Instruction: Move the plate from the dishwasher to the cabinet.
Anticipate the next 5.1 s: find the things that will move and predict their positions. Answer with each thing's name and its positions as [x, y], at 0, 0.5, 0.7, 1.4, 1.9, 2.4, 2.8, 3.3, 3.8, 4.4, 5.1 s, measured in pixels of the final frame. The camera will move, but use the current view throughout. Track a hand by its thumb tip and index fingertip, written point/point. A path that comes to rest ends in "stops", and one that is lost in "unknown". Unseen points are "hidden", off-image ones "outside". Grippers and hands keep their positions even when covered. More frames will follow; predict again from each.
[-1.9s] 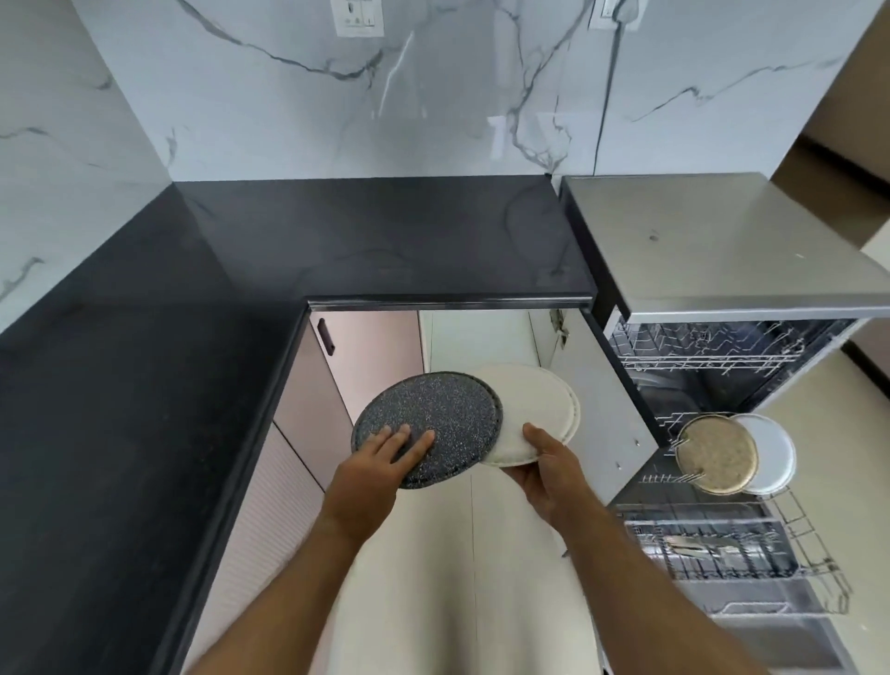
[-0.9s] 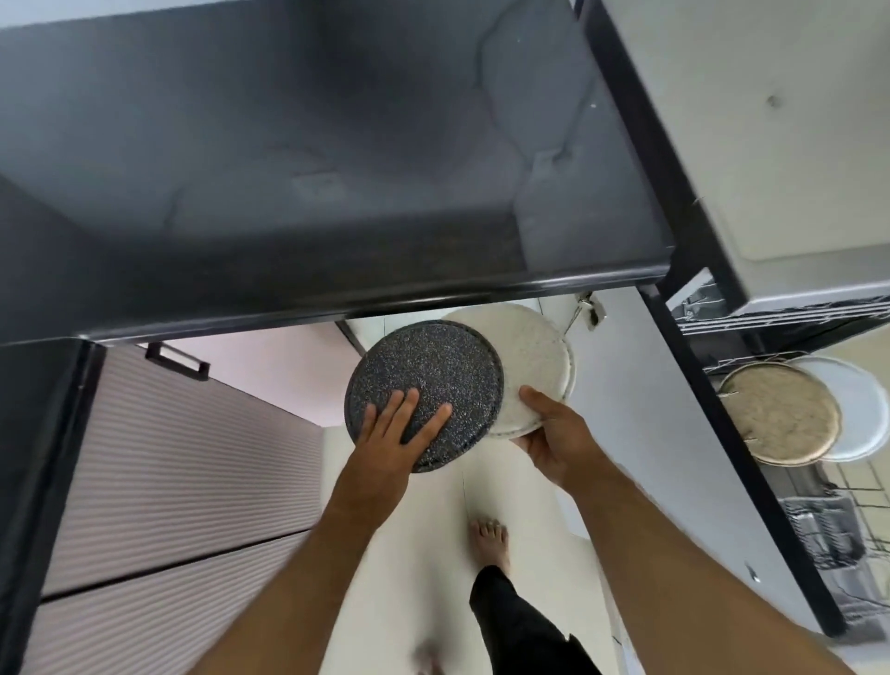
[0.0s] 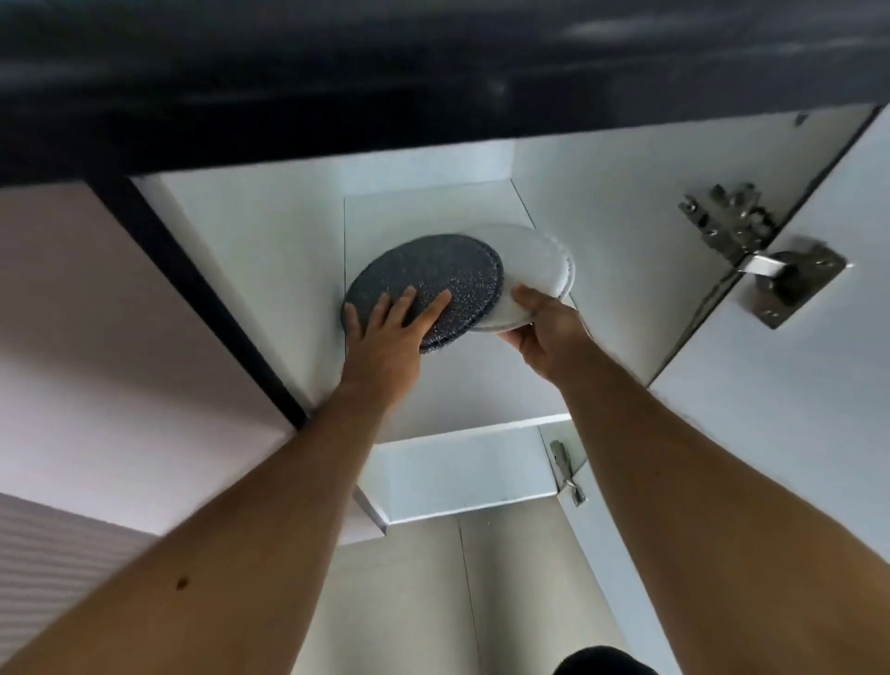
dark grey speckled plate: [424, 288] [417, 290] [417, 287] [411, 262] [408, 246] [407, 245] [407, 243] [408, 243] [410, 243] [422, 244] [422, 244]
white plate: [517, 276] [496, 270] [496, 263] [484, 266] [482, 247] [479, 243] [480, 233] [481, 236] [481, 238] [490, 237] [490, 237]
left hand: [411, 344]/[442, 289] [454, 328]/[443, 275] [457, 329]/[438, 271] [449, 286]/[430, 250] [433, 259]/[415, 238] [431, 264]/[451, 239] [432, 266]/[446, 241] [449, 269]/[450, 250] [447, 269]/[448, 245] [431, 272]/[425, 243] [478, 410]/[477, 356]
right hand: [508, 293]/[509, 291] [501, 278]/[531, 277] [514, 265]/[526, 254] [463, 298]/[478, 271] [464, 274]/[475, 253] [469, 272]/[468, 260] [486, 258]/[484, 250] [465, 265]/[461, 255] [466, 266]/[461, 260] [500, 291]/[504, 286] [636, 402]/[609, 395]

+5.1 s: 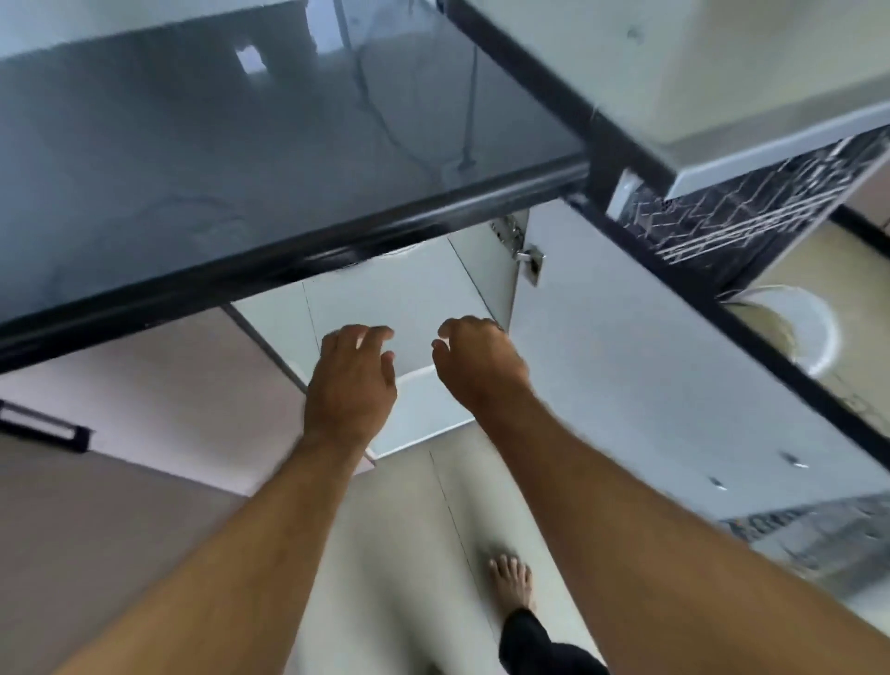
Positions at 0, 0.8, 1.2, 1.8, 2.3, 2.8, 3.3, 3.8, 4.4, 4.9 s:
brown speckled plate: [762, 328] [762, 328] [762, 328] [762, 328] [762, 328] [762, 328] [762, 328] [762, 328] [756, 337] [807, 327]
left hand: [387, 354]/[384, 330] [520, 607]/[500, 504] outside outside outside outside outside/[887, 317] [820, 366]/[795, 366] [767, 360]/[762, 373] [805, 357]/[809, 357]
right hand: [450, 337]/[448, 335] [797, 446]/[743, 398] outside outside outside outside outside [859, 362]/[838, 352] [820, 334]/[830, 296] [855, 334]/[846, 337]

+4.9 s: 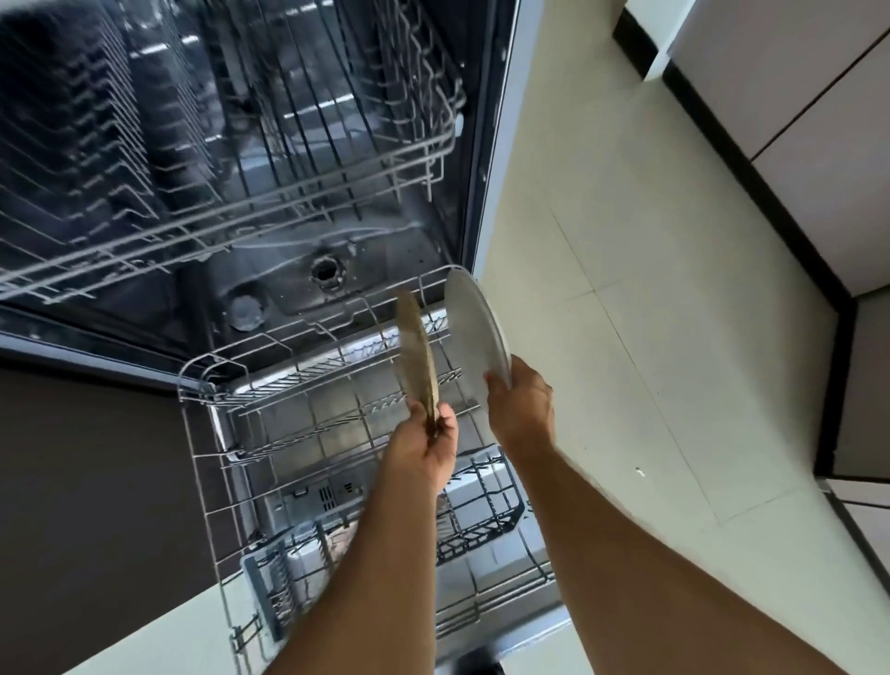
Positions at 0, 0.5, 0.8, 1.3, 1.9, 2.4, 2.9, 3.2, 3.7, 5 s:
brown speckled plate: [417, 359] [324, 477] outside hidden hidden hidden hidden hidden hidden outside
white plate: [477, 334] [459, 408] [378, 514] hidden hidden hidden hidden hidden hidden outside
left hand: [423, 397]/[435, 394] [281, 558]/[298, 526] outside unknown
right hand: [491, 368]/[495, 366] [454, 485]/[473, 462] outside/[383, 631] unknown

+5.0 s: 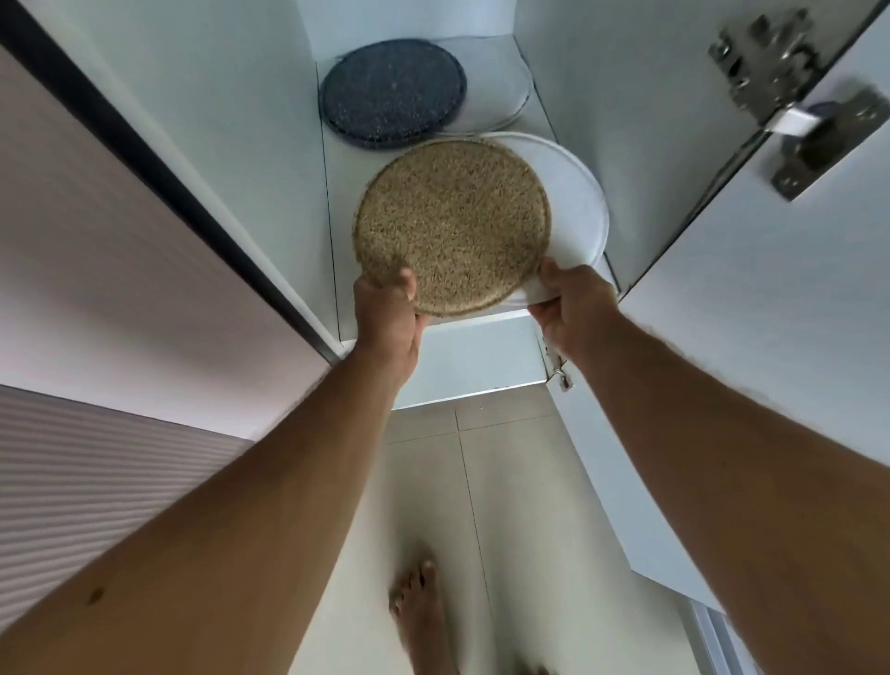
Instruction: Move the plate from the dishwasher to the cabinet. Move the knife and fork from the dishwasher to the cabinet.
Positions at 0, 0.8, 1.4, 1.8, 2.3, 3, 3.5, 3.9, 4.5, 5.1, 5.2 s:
brown speckled plate: [452, 225] [417, 209] stops
white plate: [556, 213] [512, 211] [517, 208] [515, 206] [515, 205] [516, 204] [529, 207] stops
left hand: [416, 278]/[408, 253] [374, 226]/[358, 236] [407, 223]/[341, 233] [449, 221]/[355, 240] [453, 261]/[366, 237] [442, 265]/[372, 255] [430, 297]/[379, 284] [644, 377]/[414, 281] unknown
right hand: [532, 267]/[543, 263] [499, 244]/[513, 265] [506, 235]/[547, 252] [531, 232]/[565, 252] [486, 270]/[516, 234] [505, 269]/[517, 240] [522, 287]/[539, 272] outside/[838, 283] unknown

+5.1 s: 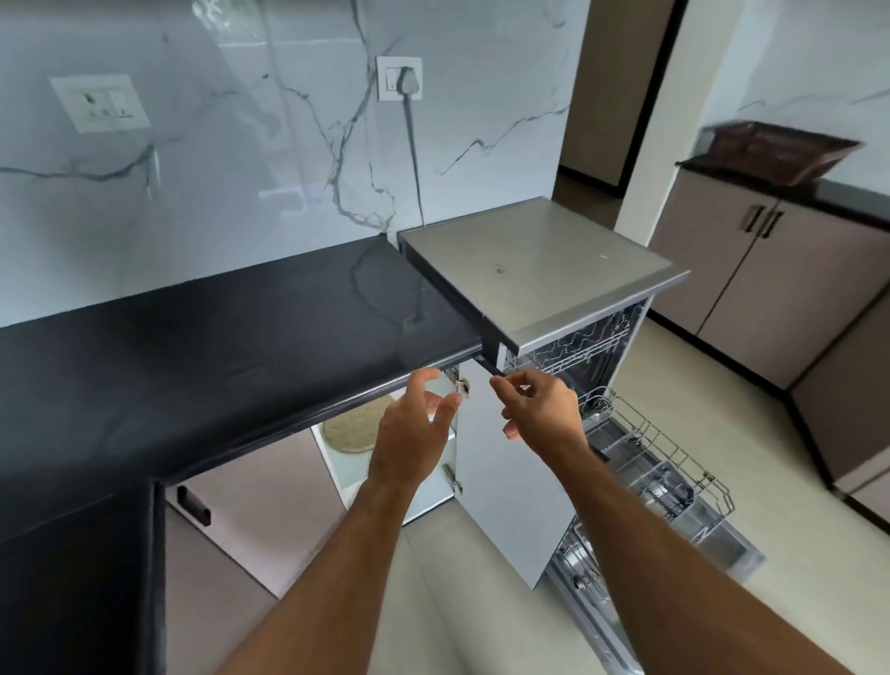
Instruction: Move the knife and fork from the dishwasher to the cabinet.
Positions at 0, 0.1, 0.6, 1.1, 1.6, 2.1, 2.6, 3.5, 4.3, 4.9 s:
left hand: [456, 389]/[435, 371] [471, 396]/[452, 377] [562, 461]/[548, 437] [670, 557]/[658, 535] [751, 579]/[735, 555] [714, 515]/[701, 496] [685, 487]/[676, 471] [674, 463]/[668, 460] [620, 511]/[625, 515] [622, 507]/[620, 509]
right hand: [495, 376]/[504, 389] [514, 383]/[521, 396] [619, 446]/[624, 461] [767, 541]/[771, 559] [845, 556]/[847, 576] [819, 487]/[818, 504] [770, 463]/[771, 476] [704, 443]/[704, 453] [649, 520]/[640, 522] [646, 516]/[640, 518]

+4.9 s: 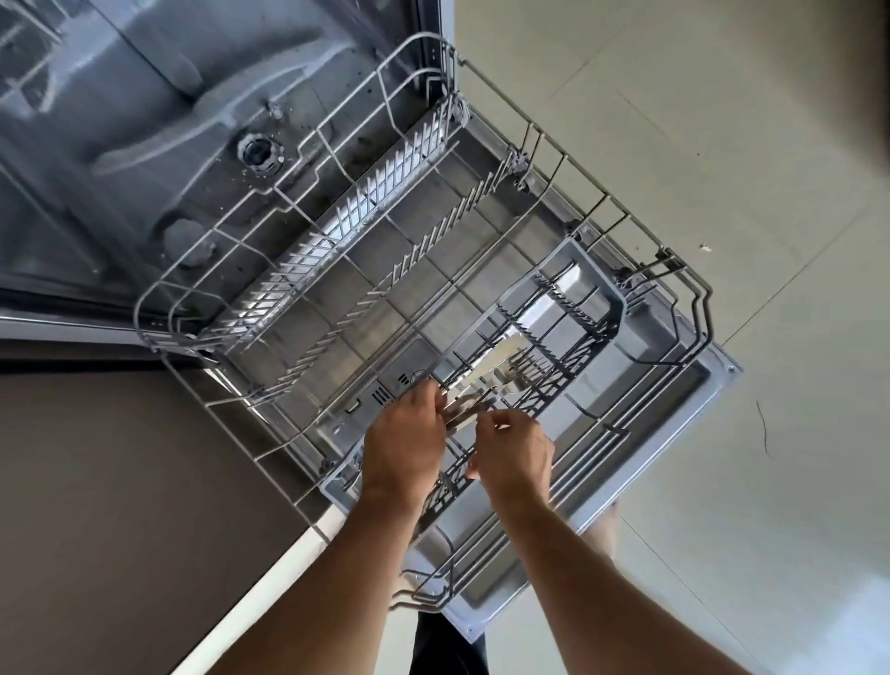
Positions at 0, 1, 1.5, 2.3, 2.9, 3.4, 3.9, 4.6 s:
steel table knife: [480, 370] [452, 392] [417, 393] hidden hidden hidden hidden hidden
steel table knife with red label: [481, 404] [488, 397] [460, 381] hidden hidden hidden hidden hidden
left hand: [441, 400]/[438, 400] [465, 448]/[473, 436] [461, 510]/[465, 493] unknown
right hand: [492, 412]/[479, 418] [465, 414]/[463, 433] [451, 444]/[427, 447] unknown

